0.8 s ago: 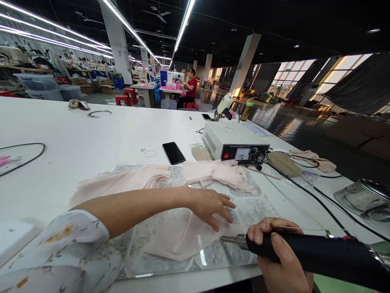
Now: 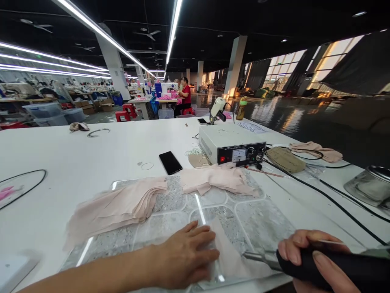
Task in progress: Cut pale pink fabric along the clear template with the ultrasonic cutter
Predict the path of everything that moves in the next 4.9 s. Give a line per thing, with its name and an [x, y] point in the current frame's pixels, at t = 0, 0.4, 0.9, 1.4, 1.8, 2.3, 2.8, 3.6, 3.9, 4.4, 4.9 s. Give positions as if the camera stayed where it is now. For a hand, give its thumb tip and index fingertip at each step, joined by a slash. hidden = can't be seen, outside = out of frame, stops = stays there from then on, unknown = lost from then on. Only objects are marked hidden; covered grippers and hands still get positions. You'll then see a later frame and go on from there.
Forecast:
black ultrasonic cutter with metal tip: [329, 267] [349, 250] [341, 249] [322, 232] [316, 230] [300, 231] [289, 228] hidden hidden [288, 227] [279, 219]
pale pink fabric piece: [216, 260] [222, 269] [223, 270] [221, 268] [219, 267] [216, 262] [217, 261] [217, 258] stops
left hand: [210, 280]/[220, 259] [211, 271]/[224, 253] [209, 265]/[224, 248] [206, 268]/[222, 250] [208, 269]/[221, 246] [212, 272]/[222, 244] [217, 270]/[227, 237] [218, 267]/[222, 236] stops
right hand: [305, 245]/[311, 243] [304, 234]/[304, 231] [303, 234]/[298, 230] [286, 217]/[287, 214] [282, 215]/[283, 212] [281, 217]/[284, 216] [268, 216]/[270, 213] unknown

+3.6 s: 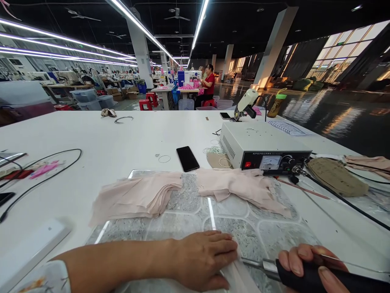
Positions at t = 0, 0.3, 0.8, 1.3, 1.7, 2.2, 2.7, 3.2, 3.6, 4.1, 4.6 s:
black ultrasonic cutter with metal tip: hidden hidden [350, 287] [338, 273] [334, 271] [333, 270] [333, 267] [339, 267] [342, 267] [358, 276] outside

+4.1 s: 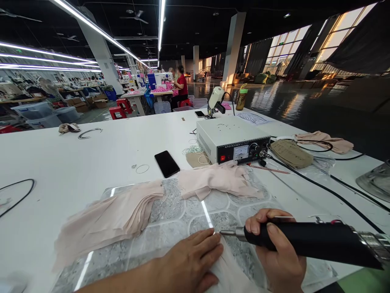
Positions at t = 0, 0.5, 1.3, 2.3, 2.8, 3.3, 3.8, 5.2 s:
black ultrasonic cutter with metal tip: [308, 240] [342, 265] [330, 274] [312, 253] [310, 247] [320, 258] [340, 265] [355, 290]
pale pink fabric piece: [222, 273] [222, 273] [227, 282] [228, 280] [228, 280] [228, 280] [221, 274] [201, 270]
left hand: [220, 284]/[224, 249] [220, 292]/[228, 252] outside/[233, 254] outside/[230, 254] outside/[231, 255] outside/[231, 253] [225, 292]/[230, 253] outside/[237, 275]
right hand: [268, 220]/[272, 222] [295, 243]/[298, 245] [294, 249]/[300, 252] [276, 232]/[281, 235] [270, 229]/[276, 233] [280, 235]/[285, 241] [303, 244]/[305, 243] [312, 259]/[316, 260]

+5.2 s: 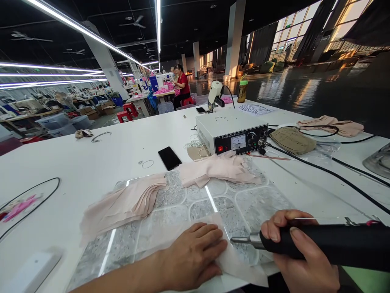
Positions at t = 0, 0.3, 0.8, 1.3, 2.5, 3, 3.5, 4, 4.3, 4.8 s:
black ultrasonic cutter with metal tip: [320, 243] [313, 239] [311, 240] [336, 253] [348, 270] [348, 273] [342, 274] [343, 272] [333, 264] [324, 259]
pale pink fabric piece: [198, 243] [198, 243] [198, 243] [197, 230] [191, 223] stops
left hand: [225, 273]/[230, 247] [225, 275]/[229, 247] [225, 273]/[229, 247] [217, 255]/[224, 234] [219, 261]/[228, 244] [219, 260]/[229, 245] [222, 264]/[233, 248] [223, 265]/[234, 251] [224, 266]/[235, 250] [224, 271]/[235, 251]
right hand: [287, 223]/[292, 225] [275, 221]/[279, 221] [271, 222]/[277, 226] [297, 229]/[299, 229] [306, 246]/[311, 245] [309, 246]/[311, 246] [325, 255]/[325, 250] [327, 256]/[328, 250] [306, 242]/[309, 244] [304, 243]/[309, 244]

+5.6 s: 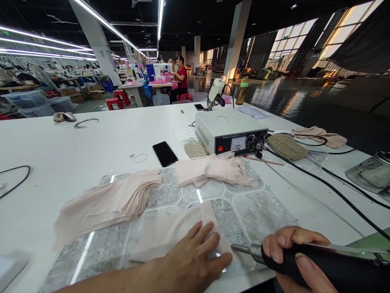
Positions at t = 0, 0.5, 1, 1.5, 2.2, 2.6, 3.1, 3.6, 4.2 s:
black ultrasonic cutter with metal tip: [321, 263] [327, 266] [335, 272] [332, 269] [329, 266] [326, 264] [323, 263] [316, 251] [310, 241]
left hand: [221, 273]/[232, 257] [219, 274]/[231, 252] [214, 275]/[225, 248] [216, 275]/[227, 252] stops
right hand: [294, 246]/[297, 249] [291, 242]/[296, 248] [295, 245]/[297, 252] [292, 244]/[295, 248] [288, 242]/[294, 247] [285, 240]/[288, 242] [281, 236]/[286, 241] [272, 224]/[277, 232] [267, 217]/[271, 222]

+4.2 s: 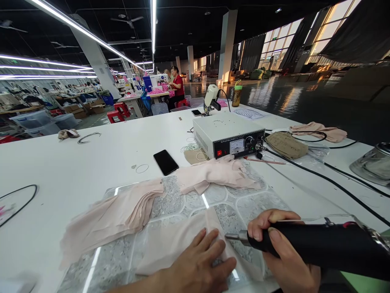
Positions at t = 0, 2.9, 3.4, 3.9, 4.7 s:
black ultrasonic cutter with metal tip: [312, 244] hidden hidden [357, 270] [320, 221]
pale pink fabric piece: [190, 238] [170, 225] [190, 254] [190, 242] [186, 240]
left hand: [227, 288]/[235, 262] [207, 197]/[203, 201] [194, 273]/[190, 276] [220, 244]/[228, 228] [224, 236]/[226, 222]

